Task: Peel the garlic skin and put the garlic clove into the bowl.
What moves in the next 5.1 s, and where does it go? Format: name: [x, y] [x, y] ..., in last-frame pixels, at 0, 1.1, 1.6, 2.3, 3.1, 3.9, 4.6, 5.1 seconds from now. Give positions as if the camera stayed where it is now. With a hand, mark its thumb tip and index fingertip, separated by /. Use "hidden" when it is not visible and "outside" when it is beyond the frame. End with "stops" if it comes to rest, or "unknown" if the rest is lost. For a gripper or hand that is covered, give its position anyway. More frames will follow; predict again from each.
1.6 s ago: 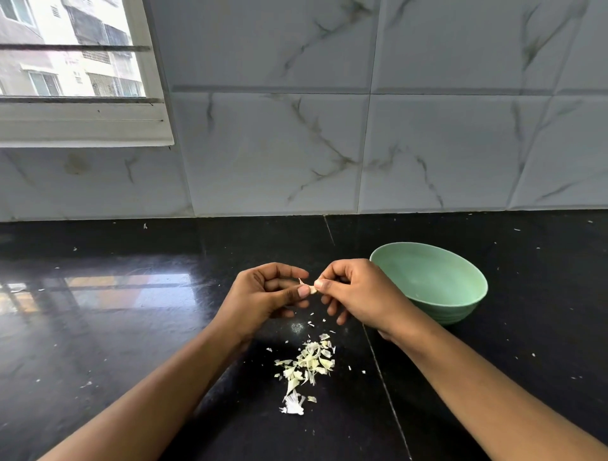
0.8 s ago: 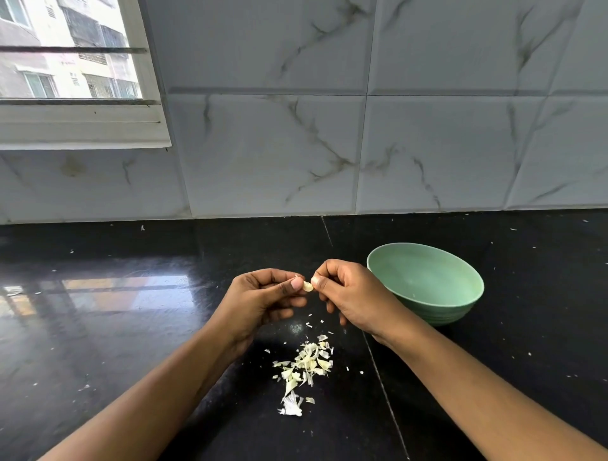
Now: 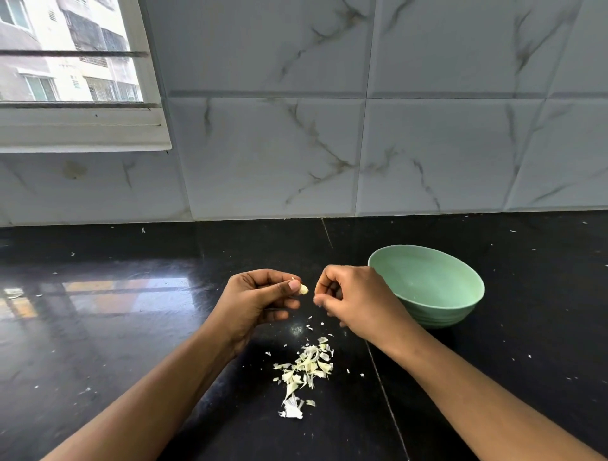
garlic clove: [303, 289] [313, 303] [311, 290] [304, 288] [307, 290] [308, 290] [305, 280] [304, 277]
left hand: [299, 285]/[301, 282] [312, 306]/[310, 304] [310, 296]/[307, 292] [302, 292]/[303, 286] [304, 292]/[305, 290] [305, 292]/[305, 292] [299, 286]/[306, 286] [298, 284]/[305, 281]
right hand: [313, 295]/[315, 295] [319, 296]/[316, 308] [314, 294]/[316, 304] [308, 304]/[322, 307] [305, 295]/[314, 293] [303, 297]/[301, 289] [312, 282]/[309, 282] [312, 293]/[303, 282]

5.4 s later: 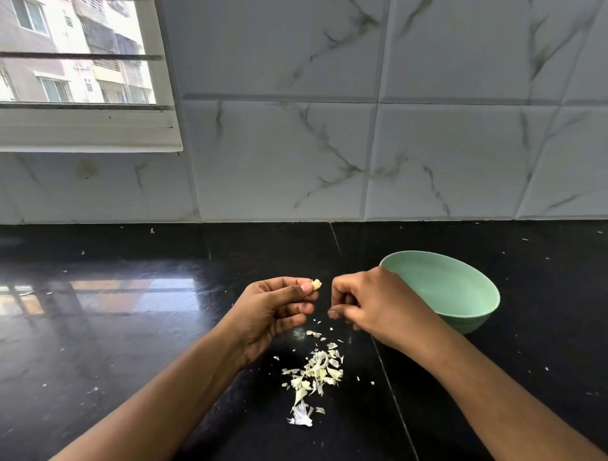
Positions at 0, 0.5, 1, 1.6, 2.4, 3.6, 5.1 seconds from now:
garlic clove: [316, 284] [318, 287] [319, 282] [320, 279] [313, 272] [321, 281] [319, 275]
right hand: [327, 310]/[331, 309] [313, 291]/[325, 290] [318, 284]/[320, 289] [321, 279]/[319, 289] [329, 295]/[327, 293] [320, 283]/[318, 277] [331, 280]/[325, 279]

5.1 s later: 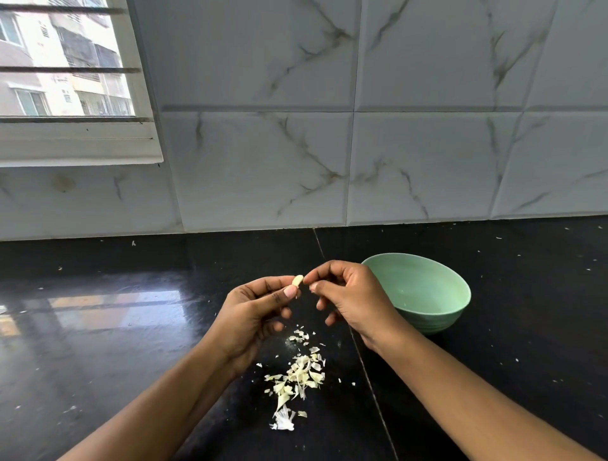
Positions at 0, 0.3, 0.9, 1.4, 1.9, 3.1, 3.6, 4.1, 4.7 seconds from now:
garlic clove: [297, 280] [294, 279] [301, 286] [302, 288] [297, 282] [303, 298] [303, 291] [302, 292] [298, 288]
left hand: [296, 296]/[301, 285] [292, 293]/[301, 283] [297, 296]/[301, 287] [301, 296]/[302, 295] [297, 292]/[300, 296] [299, 301]/[304, 309] [287, 335]/[294, 329] [289, 316]/[297, 304] [290, 289]/[295, 292]
right hand: [311, 285]/[304, 284] [309, 297]/[304, 296] [303, 286]/[298, 283] [303, 287]/[303, 287] [298, 287]/[297, 287] [301, 291]/[301, 291] [309, 286]/[306, 286] [307, 287]/[306, 288] [296, 285]/[302, 289]

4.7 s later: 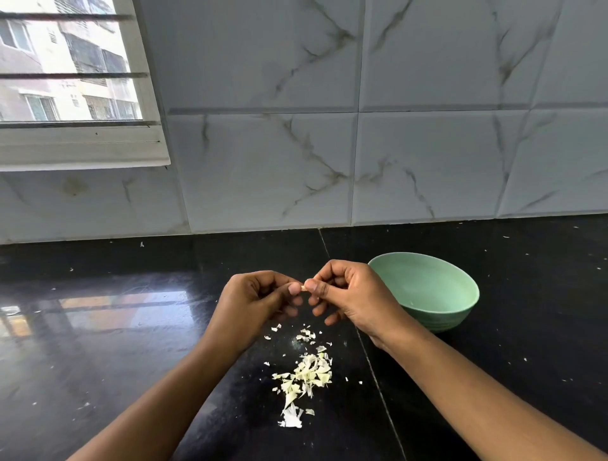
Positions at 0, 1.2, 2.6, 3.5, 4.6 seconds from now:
left hand: [296, 289]/[301, 291] [302, 289]/[304, 302] [298, 293]/[306, 316] [300, 295]/[305, 314] [300, 299]/[296, 309]
right hand: [303, 285]/[309, 288] [300, 294]/[304, 291] [304, 306]/[307, 292] [302, 293]/[302, 289] [302, 300]/[303, 310]

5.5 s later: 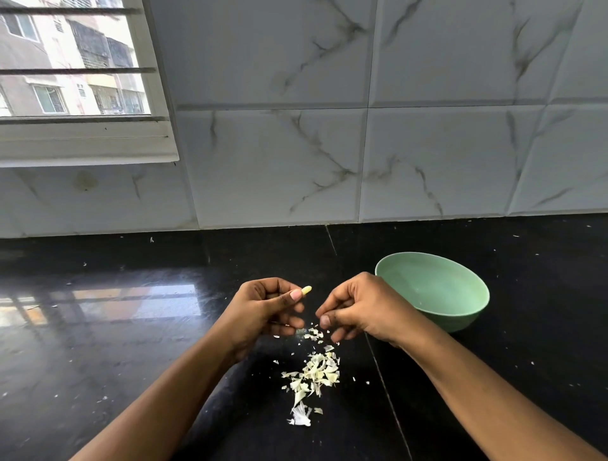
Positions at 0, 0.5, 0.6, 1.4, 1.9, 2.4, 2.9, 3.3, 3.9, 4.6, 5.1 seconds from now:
garlic clove: [306, 290] [310, 294] [308, 291] [312, 293] [314, 297] [313, 288] [314, 287] [314, 282] [361, 261] [439, 287] hidden
green bowl: [433, 290] [433, 290] [433, 290] [433, 290] [433, 290] [433, 290] [433, 290] [433, 290] [433, 290] [438, 309] [429, 307]
left hand: [303, 294]/[304, 297] [308, 299]/[309, 299] [306, 299]/[307, 297] [304, 294]/[309, 293] [317, 302]/[319, 303] [308, 294]/[314, 297] [311, 291]/[308, 301] [301, 284]/[299, 302] [344, 270]/[340, 278] [381, 307]/[405, 264] [377, 309]/[400, 268]
right hand: [320, 323]/[315, 319] [325, 303]/[310, 304] [330, 314]/[307, 294] [313, 287]/[315, 306] [309, 285]/[317, 312] [315, 284]/[303, 280] [310, 296]/[308, 290] [316, 286]/[308, 286] [363, 263]/[356, 259] [438, 288]/[433, 285] [433, 296]/[417, 290]

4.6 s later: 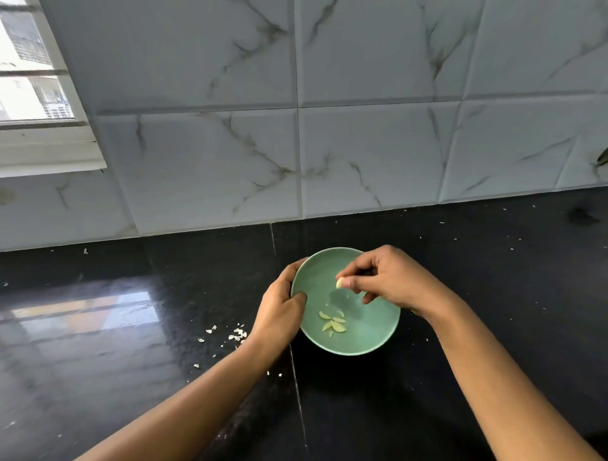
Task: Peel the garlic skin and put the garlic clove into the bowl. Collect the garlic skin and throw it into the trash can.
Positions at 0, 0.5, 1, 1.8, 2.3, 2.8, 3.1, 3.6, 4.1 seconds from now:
pile of garlic skins: [237, 336] [237, 336] [237, 336] [231, 379] [227, 388] [206, 405] [206, 406] [218, 403] [205, 426]
left hand: [296, 304]/[316, 262] [292, 306]/[310, 267] [259, 288]/[271, 281] [192, 340]/[203, 310] [156, 441]/[192, 353] outside/[190, 382] outside/[203, 411] [152, 459]/[184, 404] [146, 428]/[163, 378]
right hand: [339, 283]/[335, 281] [340, 290]/[328, 285] [267, 309]/[245, 299] [217, 336]/[209, 320] [250, 384]/[255, 342] [218, 426]/[195, 388] outside/[192, 427] [238, 398]/[220, 369] [212, 406]/[189, 390]

